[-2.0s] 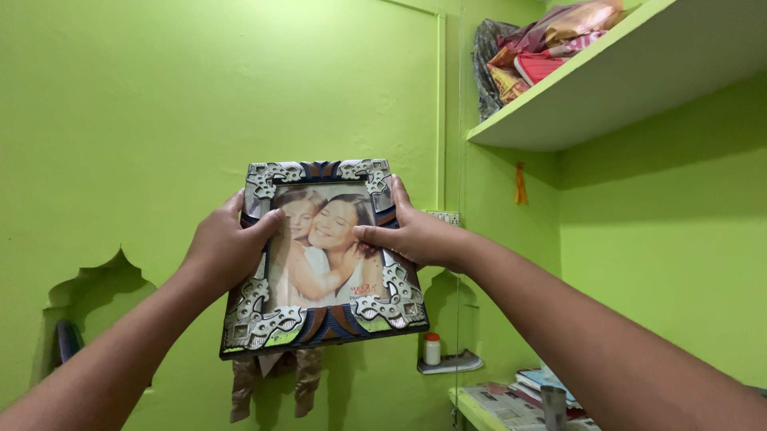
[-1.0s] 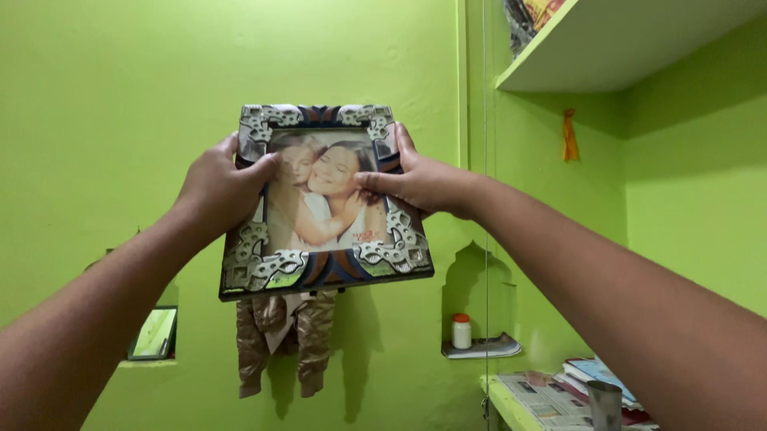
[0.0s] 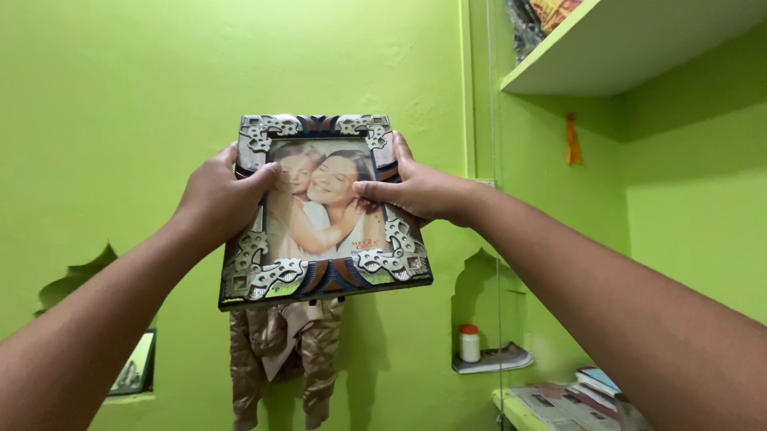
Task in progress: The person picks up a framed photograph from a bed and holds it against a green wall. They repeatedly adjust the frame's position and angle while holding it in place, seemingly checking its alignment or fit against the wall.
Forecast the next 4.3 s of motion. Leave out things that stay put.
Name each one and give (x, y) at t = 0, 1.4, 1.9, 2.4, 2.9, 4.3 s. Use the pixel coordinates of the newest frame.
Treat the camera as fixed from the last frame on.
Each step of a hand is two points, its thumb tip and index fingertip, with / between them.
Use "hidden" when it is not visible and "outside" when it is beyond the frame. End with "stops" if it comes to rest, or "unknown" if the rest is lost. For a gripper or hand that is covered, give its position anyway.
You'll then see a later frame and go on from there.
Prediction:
ornate framed photograph: (322, 202) (361, 204) (377, 198) (378, 198) (370, 222) (361, 200)
left hand: (276, 171)/(256, 156) (318, 172)/(300, 162) (337, 170)/(318, 161) (338, 172)/(314, 158) (332, 195)/(301, 176) (324, 177)/(303, 162)
right hand: (356, 190)/(409, 135) (388, 193)/(445, 129) (411, 189)/(451, 138) (416, 191)/(451, 143) (396, 211)/(435, 156) (379, 191)/(435, 136)

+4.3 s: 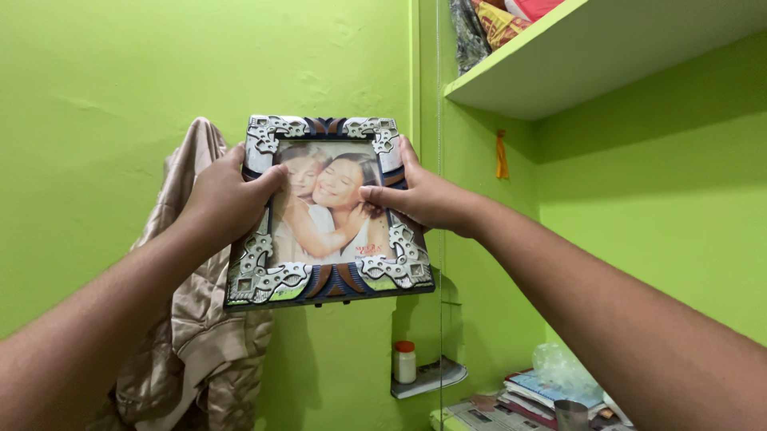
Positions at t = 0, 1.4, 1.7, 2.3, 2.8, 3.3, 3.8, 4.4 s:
ornate framed photograph: (327, 204) (337, 192) (337, 194) (331, 195) (303, 165) (320, 118) (341, 64) (384, 66)
left hand: (282, 173)/(249, 153) (305, 163)/(269, 146) (305, 164)/(253, 134) (307, 157)/(262, 120) (271, 136)/(235, 111) (286, 88)/(261, 75) (309, 32)/(277, 20) (355, 29)/(329, 17)
right hand: (359, 194)/(411, 138) (377, 185)/(399, 145) (382, 187)/(397, 149) (372, 189)/(393, 153) (338, 161)/(374, 120) (353, 115)/(400, 75) (385, 60)/(434, 31) (421, 65)/(465, 30)

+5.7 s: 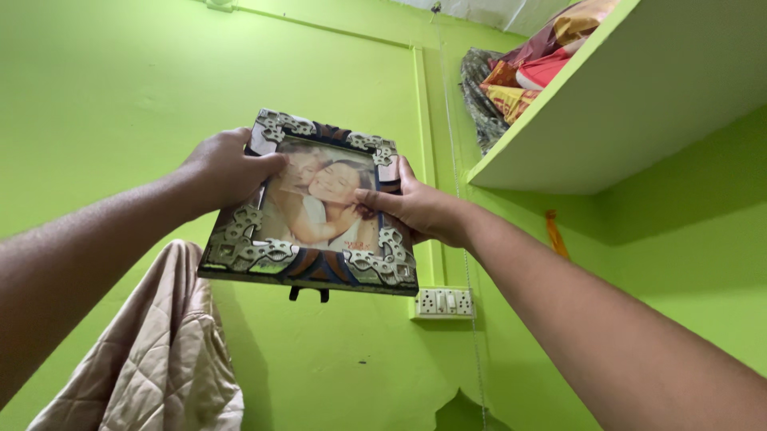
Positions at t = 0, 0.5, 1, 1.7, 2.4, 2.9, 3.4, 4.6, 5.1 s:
ornate framed photograph: (320, 195) (313, 202) (316, 219) (335, 217) (344, 219) (324, 223) (318, 221) (346, 233) (358, 235)
left hand: (283, 164)/(253, 150) (280, 175)/(266, 168) (283, 195)/(263, 191) (300, 185)/(272, 179) (307, 187)/(279, 181) (290, 194)/(265, 187) (285, 197)/(270, 192) (312, 208)/(296, 204) (326, 210)/(305, 204)
right hand: (358, 194)/(418, 160) (348, 201)/(412, 164) (350, 219)/(409, 178) (376, 222)/(417, 186) (383, 226)/(420, 190) (360, 227)/(412, 191) (350, 219)/(412, 179) (380, 235)/(428, 198) (394, 241)/(432, 203)

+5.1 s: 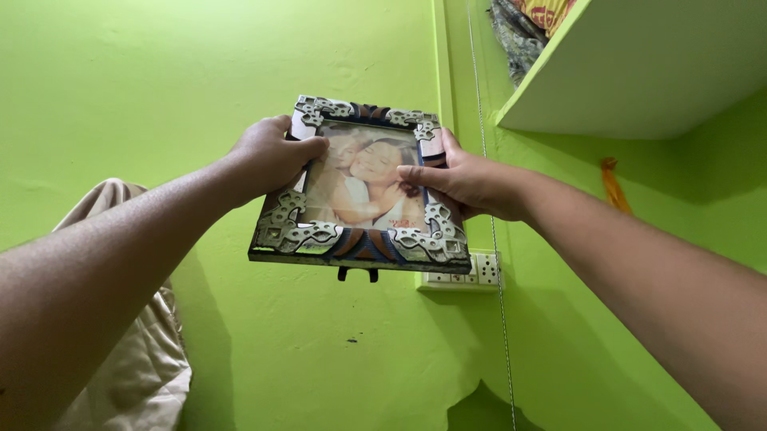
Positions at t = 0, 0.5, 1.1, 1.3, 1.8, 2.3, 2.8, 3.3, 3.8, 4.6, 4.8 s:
ornate framed photograph: (363, 176) (350, 177) (315, 179) (293, 170) (262, 157) (304, 167) (338, 158) (361, 158) (357, 164) (355, 162) (358, 151)
left hand: (323, 148)/(303, 146) (310, 145)/(290, 145) (273, 149)/(260, 148) (250, 142)/(235, 139) (220, 125)/(215, 130) (264, 139)/(254, 138) (298, 127)/(285, 129) (325, 123)/(308, 123) (322, 127)/(303, 127) (322, 127)/(304, 126) (323, 117)/(304, 116)
right hand: (400, 174)/(452, 136) (394, 177)/(435, 149) (347, 176)/(411, 142) (322, 168)/(392, 130) (292, 150)/(376, 112) (331, 159)/(407, 118) (371, 149)/(438, 116) (399, 154)/(451, 127) (397, 162)/(440, 140) (391, 164)/(439, 142) (389, 153)/(439, 129)

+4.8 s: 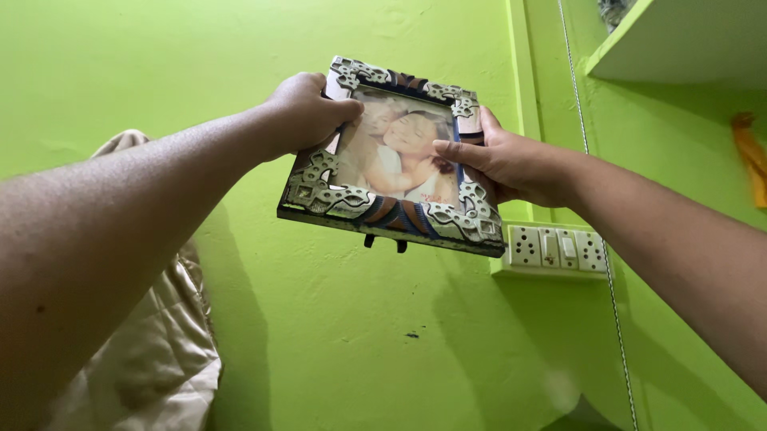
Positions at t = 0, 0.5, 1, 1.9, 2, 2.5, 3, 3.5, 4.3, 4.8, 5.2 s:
ornate framed photograph: (398, 147) (395, 150) (390, 157) (396, 152) (398, 154) (438, 160) (462, 163) (458, 172) (451, 183) (434, 153) (423, 139)
left hand: (358, 111)/(337, 111) (355, 118)/(339, 120) (350, 128)/(339, 130) (354, 125)/(342, 127) (358, 127)/(349, 129) (401, 136)/(387, 137) (428, 135)/(412, 135) (429, 142)/(407, 146) (426, 153)/(401, 156) (410, 126)/(384, 131) (399, 110)/(375, 113)
right hand: (438, 149)/(489, 117) (434, 146)/(493, 107) (429, 153)/(492, 113) (435, 149)/(495, 107) (437, 152)/(497, 108) (477, 157)/(524, 118) (498, 166)/(527, 134) (498, 174)/(525, 150) (494, 180)/(525, 153) (479, 153)/(508, 127) (470, 139)/(501, 110)

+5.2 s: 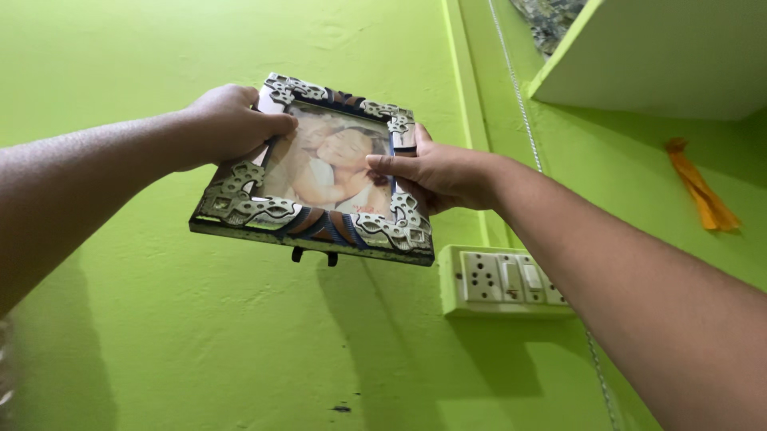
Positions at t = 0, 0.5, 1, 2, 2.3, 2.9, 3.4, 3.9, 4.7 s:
ornate framed photograph: (325, 163) (264, 165) (250, 239) (290, 261) (242, 297) (199, 314) (122, 317) (121, 327) (103, 333)
left hand: (292, 127)/(266, 132) (226, 129)/(202, 146) (228, 200)/(192, 205) (265, 201)/(235, 184) (244, 226)/(231, 177) (210, 229)/(204, 179) (146, 228)/(151, 182) (142, 225)/(117, 165) (127, 204)/(90, 169)
right hand: (373, 160)/(423, 131) (313, 160)/(373, 135) (297, 239)/(362, 193) (344, 259)/(404, 198) (328, 253)/(371, 216) (287, 247)/(311, 244) (201, 249)/(227, 255) (186, 243)/(213, 234) (164, 212)/(184, 174)

